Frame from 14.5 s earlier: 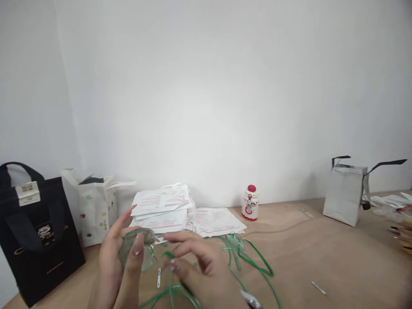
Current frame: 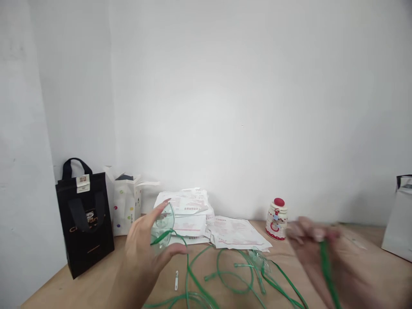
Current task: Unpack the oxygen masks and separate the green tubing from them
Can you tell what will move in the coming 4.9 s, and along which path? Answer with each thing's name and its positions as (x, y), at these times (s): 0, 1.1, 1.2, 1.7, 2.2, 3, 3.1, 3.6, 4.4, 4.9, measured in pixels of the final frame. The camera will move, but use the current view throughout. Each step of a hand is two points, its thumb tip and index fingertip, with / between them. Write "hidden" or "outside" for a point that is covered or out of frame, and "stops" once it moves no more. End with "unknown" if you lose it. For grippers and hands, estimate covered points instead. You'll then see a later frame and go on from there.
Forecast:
clear green oxygen mask with strap and tubing: (162, 228) (206, 276) (204, 288) (195, 251) (173, 247) (199, 252) (201, 254) (203, 267) (206, 272) (205, 261)
left hand: (183, 242)/(165, 205) (194, 272)/(211, 248) (195, 273)/(212, 259) (183, 243)/(190, 237) (165, 236)/(171, 237) (187, 245)/(193, 238) (189, 249)/(196, 237) (194, 264)/(203, 247) (195, 272)/(203, 246) unknown
right hand: (322, 223)/(312, 240) (221, 262)/(211, 268) (210, 265)/(206, 267) (211, 244)/(222, 274) (217, 242)/(217, 250) (224, 244)/(218, 246) (219, 247)/(216, 251) (217, 254)/(216, 263) (220, 256)/(219, 244) (213, 252)/(212, 253)

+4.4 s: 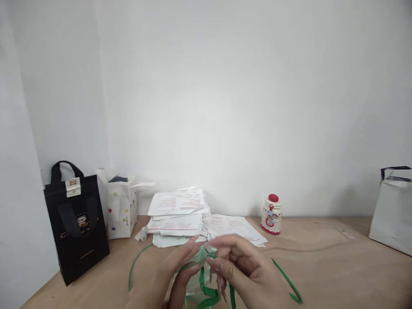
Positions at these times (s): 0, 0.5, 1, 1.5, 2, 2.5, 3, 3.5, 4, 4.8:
clear green oxygen mask with strap and tubing: (198, 270) (198, 260) (200, 260) (204, 259) (204, 260) (205, 261) (205, 264) (206, 263) (205, 262) (194, 264)
right hand: (212, 254)/(211, 242) (205, 250)/(206, 252) (213, 251)/(211, 259) (212, 244)/(211, 252) (210, 249)/(212, 253) (209, 252)/(213, 254) (210, 253)/(212, 255) (209, 256)/(214, 257) (209, 257)/(214, 256) (199, 263)/(210, 258)

